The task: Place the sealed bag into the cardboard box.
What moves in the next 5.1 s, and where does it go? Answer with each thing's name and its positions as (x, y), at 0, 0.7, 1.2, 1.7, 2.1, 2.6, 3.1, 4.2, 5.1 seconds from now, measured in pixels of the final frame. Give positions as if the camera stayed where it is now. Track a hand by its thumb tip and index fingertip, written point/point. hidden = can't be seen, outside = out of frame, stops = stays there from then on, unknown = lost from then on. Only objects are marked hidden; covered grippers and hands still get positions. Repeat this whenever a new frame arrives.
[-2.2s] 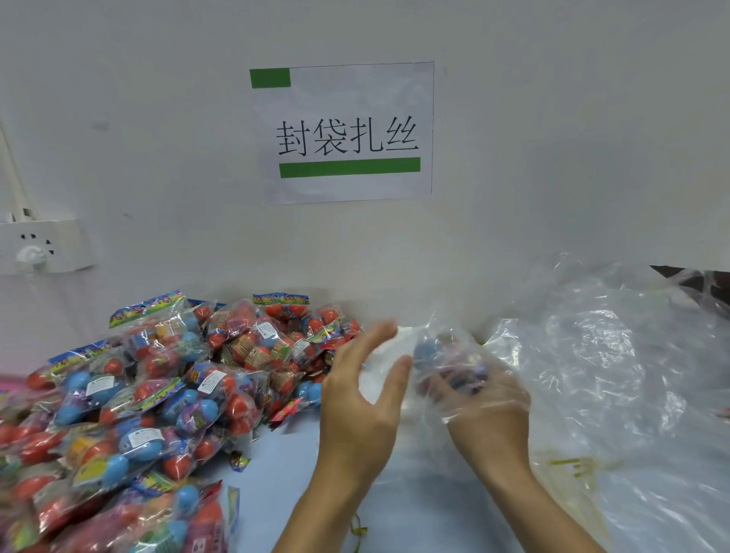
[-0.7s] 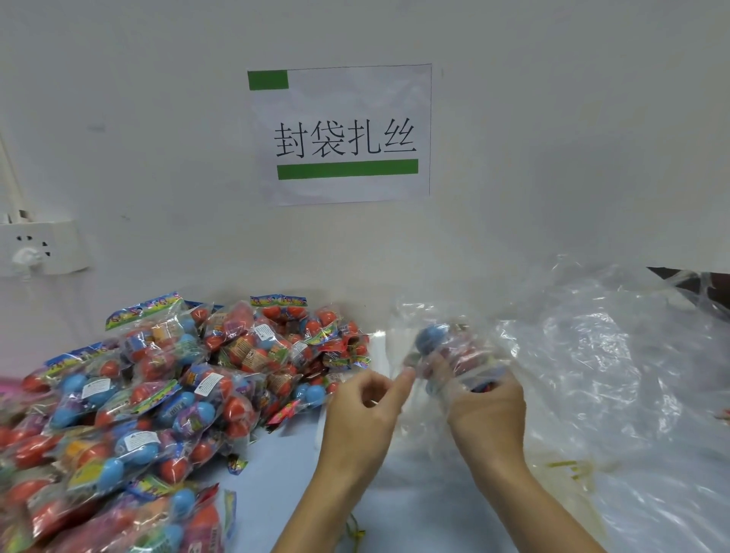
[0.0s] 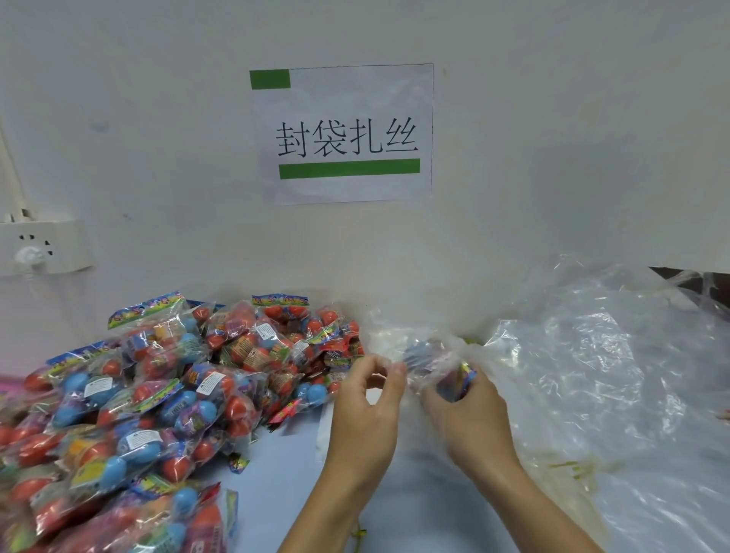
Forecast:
clear plastic bag: (416, 382) (383, 382) (393, 392) (411, 409) (423, 418) (422, 405) (402, 402) (394, 406) (415, 418)
bunch of toy egg packets: (436, 367) (386, 372) (387, 378) (426, 432) (434, 443) (424, 435) (404, 434) (400, 437) (427, 452)
left hand: (401, 360)/(401, 386) (330, 358)/(346, 359) (342, 358)/(357, 351) (337, 352)/(350, 391) (357, 369)/(377, 385) (354, 354)/(368, 366) (335, 355)/(345, 363) (341, 343)/(350, 355) (346, 343)/(350, 354)
right hand: (416, 376)/(431, 376) (523, 351)/(496, 320) (417, 386)/(414, 386) (459, 377)/(450, 387) (474, 365)/(463, 368) (477, 352)/(467, 365) (454, 359)/(454, 317) (421, 384)/(429, 368) (444, 401)/(432, 390)

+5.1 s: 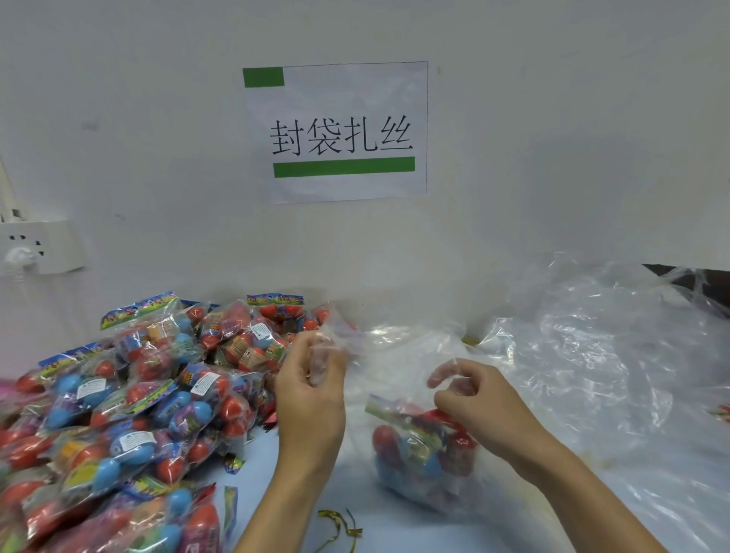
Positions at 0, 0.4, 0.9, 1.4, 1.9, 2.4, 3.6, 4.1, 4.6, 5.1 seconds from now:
clear plastic bag: (411, 416) (413, 413) (440, 417) (431, 414) (438, 416) (436, 422) (441, 453) stops
bunch of toy egg packets: (422, 450) (424, 448) (448, 450) (433, 449) (424, 464) (432, 462) stops
red and blue toy egg packet: (203, 402) (203, 402) (203, 402) (203, 402) (203, 402) (196, 403) (326, 353) (344, 358) (385, 373) (386, 383)
multicolored toy egg packet: (152, 328) (152, 328) (152, 328) (152, 328) (152, 328) (152, 328) (387, 355) (435, 349) (442, 357) (423, 358)
left hand: (341, 342)/(345, 353) (379, 357)/(355, 344) (382, 425)/(384, 405) (372, 375)/(368, 393) (348, 356)/(379, 376) (269, 386)/(250, 353) (348, 346)/(353, 332) (300, 366)/(300, 332) (348, 339)/(367, 346) (344, 345)/(359, 359)
right hand: (440, 399)/(427, 388) (424, 371)/(431, 349) (505, 340)/(500, 343) (471, 353)/(479, 340) (394, 400)/(384, 396) (413, 403)/(398, 393) (424, 335)/(393, 353) (443, 361)/(450, 334) (417, 360)/(417, 365) (407, 368)/(395, 372)

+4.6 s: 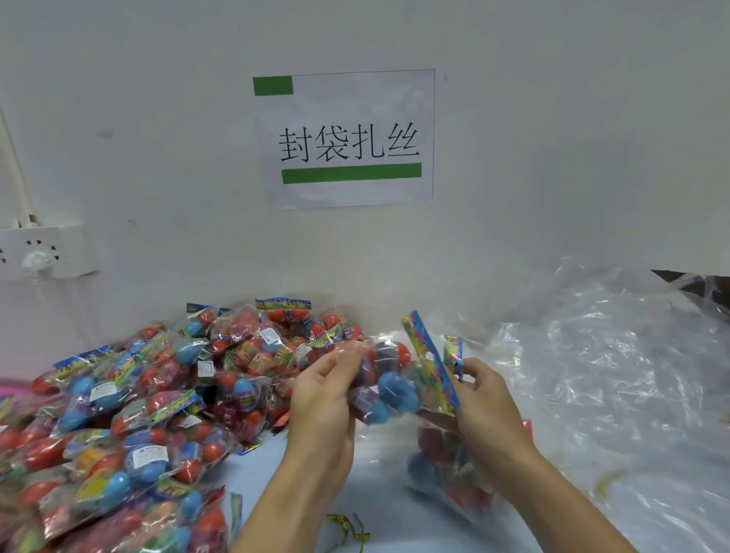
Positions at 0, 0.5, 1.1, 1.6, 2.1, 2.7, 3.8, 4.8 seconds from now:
clear plastic bag: (447, 462) (447, 462) (447, 462) (447, 462) (447, 462) (439, 431) (392, 427) (397, 449)
bunch of toy egg packets: (445, 470) (445, 470) (445, 470) (445, 470) (445, 470) (441, 442) (396, 447) (402, 458)
red and blue toy egg packet: (394, 379) (395, 389) (396, 398) (393, 412) (419, 396) (498, 346) (462, 389) (482, 371)
multicolored toy egg packet: (449, 363) (430, 364) (424, 368) (413, 377) (445, 365) (496, 314) (466, 360) (476, 340)
left hand: (356, 344)/(374, 351) (352, 350)/(367, 364) (371, 348)/(384, 359) (364, 352)/(376, 367) (358, 346)/(394, 352) (399, 412)/(402, 410) (365, 386)/(352, 326) (380, 410)/(388, 406)
right hand: (424, 365)/(424, 370) (414, 373)/(402, 378) (390, 377)/(391, 363) (391, 371)/(378, 367) (421, 352)/(415, 365) (526, 299)/(497, 322) (455, 348)/(463, 360) (487, 322)/(465, 346)

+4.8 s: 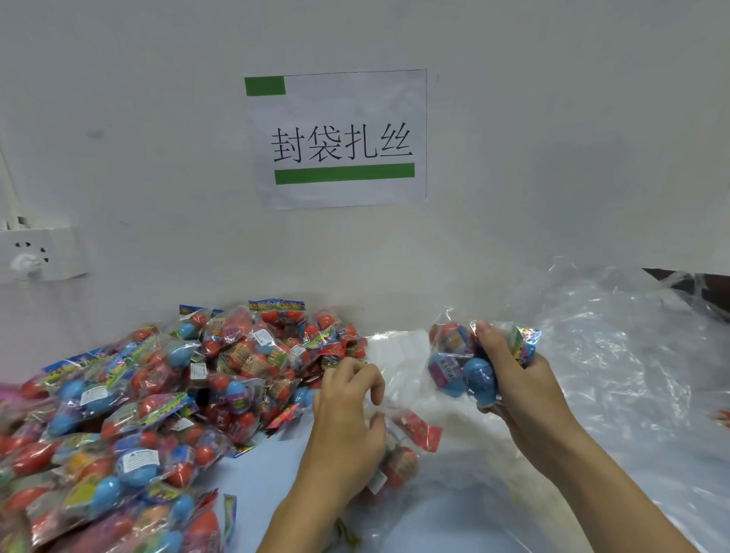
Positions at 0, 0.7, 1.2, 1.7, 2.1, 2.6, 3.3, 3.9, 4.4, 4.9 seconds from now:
clear plastic bag: (388, 450) (378, 442) (383, 447) (358, 425) (426, 412) (398, 423) (398, 439) (389, 450) (388, 444) (387, 454)
bunch of toy egg packets: (394, 458) (384, 453) (388, 455) (355, 453) (429, 424) (399, 441) (403, 453) (386, 476) (385, 479) (384, 492)
red and blue toy egg packet: (473, 371) (495, 342) (471, 345) (479, 349) (522, 346) (517, 340) (461, 330) (411, 394) (415, 390) (401, 412)
multicolored toy egg packet: (468, 340) (502, 312) (481, 311) (491, 315) (534, 318) (526, 309) (471, 292) (419, 368) (432, 362) (415, 376)
left hand: (374, 411)/(380, 407) (360, 344)/(364, 371) (357, 390)/(396, 383) (317, 353)/(325, 353) (375, 312)/(412, 290) (323, 358)/(367, 356) (402, 409)/(373, 336) (371, 353)/(385, 324) (368, 350)/(359, 307) (384, 345)/(400, 343)
right hand: (479, 322)/(457, 346) (507, 311)/(512, 307) (472, 327)/(491, 303) (492, 322)/(500, 308) (538, 314)/(542, 321) (529, 308)/(536, 312) (484, 301)/(475, 288) (387, 389)/(391, 363) (407, 357)/(414, 357) (377, 371)/(371, 384)

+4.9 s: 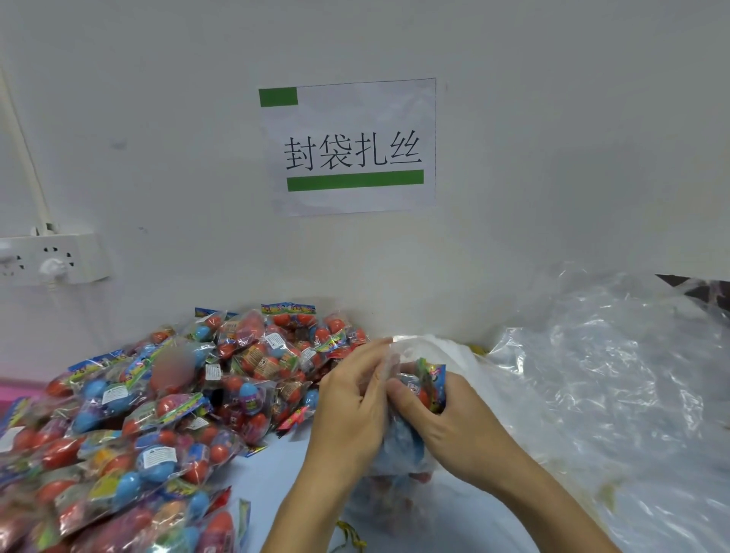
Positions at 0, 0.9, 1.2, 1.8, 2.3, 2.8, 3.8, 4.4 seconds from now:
clear plastic bag: (394, 456) (411, 459) (415, 435) (437, 467) (421, 450) (434, 445) (422, 441) (426, 438)
bunch of toy egg packets: (390, 493) (389, 505) (409, 479) (410, 483) (410, 487) (425, 476) (414, 472) (422, 472)
red and blue toy egg packet: (408, 416) (411, 453) (417, 407) (420, 413) (423, 418) (420, 405) (408, 407) (410, 408)
multicolored toy egg packet: (422, 381) hidden hidden hidden hidden hidden (439, 390) (440, 390)
left hand: (392, 350)/(407, 348) (435, 367)/(453, 374) (425, 358)/(411, 320) (474, 400)/(488, 396) (436, 375)/(451, 357) (451, 379)/(447, 338) (365, 366)/(383, 393) (372, 370)/(395, 384)
right hand: (385, 375)/(379, 388) (388, 405)/(378, 422) (420, 359)/(403, 385) (427, 435)/(401, 431) (416, 373)/(404, 391) (413, 375)/(409, 391) (423, 387)/(420, 386) (412, 377)/(417, 379)

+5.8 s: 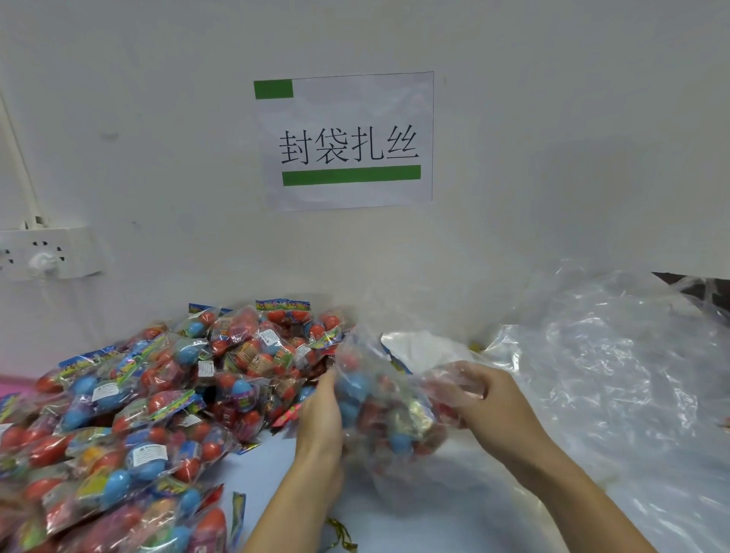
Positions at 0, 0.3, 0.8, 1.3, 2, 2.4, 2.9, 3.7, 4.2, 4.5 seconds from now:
clear plastic bag: (397, 413) (406, 422) (408, 431) (405, 429) (403, 437) (414, 430) (416, 429) (413, 445) (409, 454) (417, 441)
bunch of toy egg packets: (411, 431) (428, 450) (431, 454) (431, 463) (426, 464) (440, 451) (444, 448) (433, 474) (430, 491) (433, 475)
red and blue toy egg packet: (363, 390) (375, 447) (383, 466) (372, 453) (369, 454) (383, 445) (390, 443) (385, 474) (389, 483) (391, 452)
multicolored toy egg packet: (386, 385) (398, 433) (405, 445) (397, 444) (391, 445) (408, 440) (416, 440) (408, 466) (407, 480) (411, 455)
left hand: (339, 373)/(362, 383) (347, 356)/(358, 338) (405, 412)/(398, 354) (354, 327)/(358, 336) (371, 349)/(372, 342) (379, 353)/(379, 357) (381, 346)/(380, 355) (401, 356)/(417, 363) (429, 359)/(408, 348) (424, 367)/(391, 334)
right hand: (425, 389)/(420, 380) (441, 379)/(431, 382) (432, 375)/(430, 397) (420, 373)/(425, 336) (436, 350)/(435, 335) (448, 363)/(437, 353) (446, 349)/(437, 347) (400, 383)/(397, 358) (385, 403)/(385, 406) (407, 378)/(420, 399)

